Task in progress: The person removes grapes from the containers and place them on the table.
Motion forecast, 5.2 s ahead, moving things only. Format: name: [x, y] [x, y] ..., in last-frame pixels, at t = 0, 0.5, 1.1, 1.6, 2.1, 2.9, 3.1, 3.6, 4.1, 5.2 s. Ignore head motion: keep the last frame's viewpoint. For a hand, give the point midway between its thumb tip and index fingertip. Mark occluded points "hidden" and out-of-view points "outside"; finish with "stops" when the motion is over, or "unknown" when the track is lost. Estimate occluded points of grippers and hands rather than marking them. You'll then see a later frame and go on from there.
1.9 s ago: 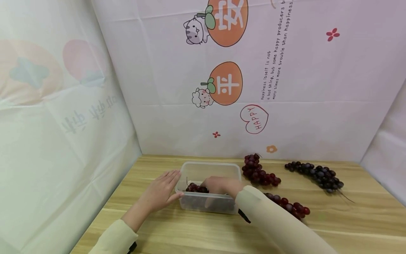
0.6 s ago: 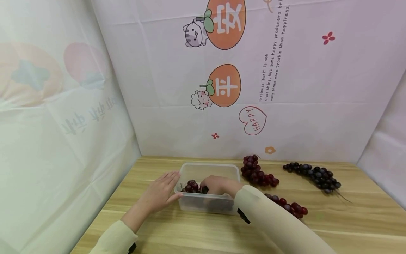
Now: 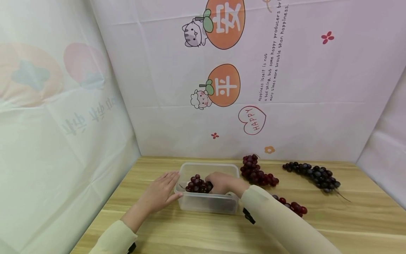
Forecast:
bunch of dark red grapes: [200, 186] [203, 181] [201, 176] [200, 174] [200, 174] [206, 176] [207, 176] [206, 176] [206, 172] [221, 157]
right hand: [213, 191] [213, 187] [215, 183] [215, 176] [215, 171] [214, 167] [213, 165] [211, 164] [212, 158] [233, 142]

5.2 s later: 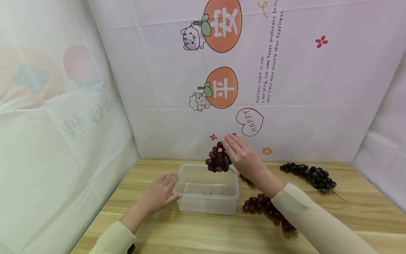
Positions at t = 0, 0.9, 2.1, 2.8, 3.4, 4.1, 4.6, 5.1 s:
bunch of dark red grapes: [219, 157] [249, 148] [303, 152] [322, 164] [333, 178] [332, 189] [331, 196] [330, 199]
right hand: [230, 143] [265, 131] [326, 140] [348, 153] [362, 167] unknown

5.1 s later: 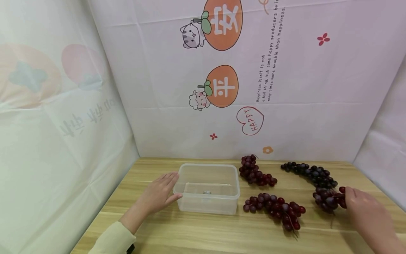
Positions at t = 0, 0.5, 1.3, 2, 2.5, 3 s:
bunch of dark red grapes: [331, 199] [334, 203] [338, 211] [339, 213] [340, 214] hidden
right hand: [355, 198] [360, 201] [361, 209] [362, 213] [360, 218] unknown

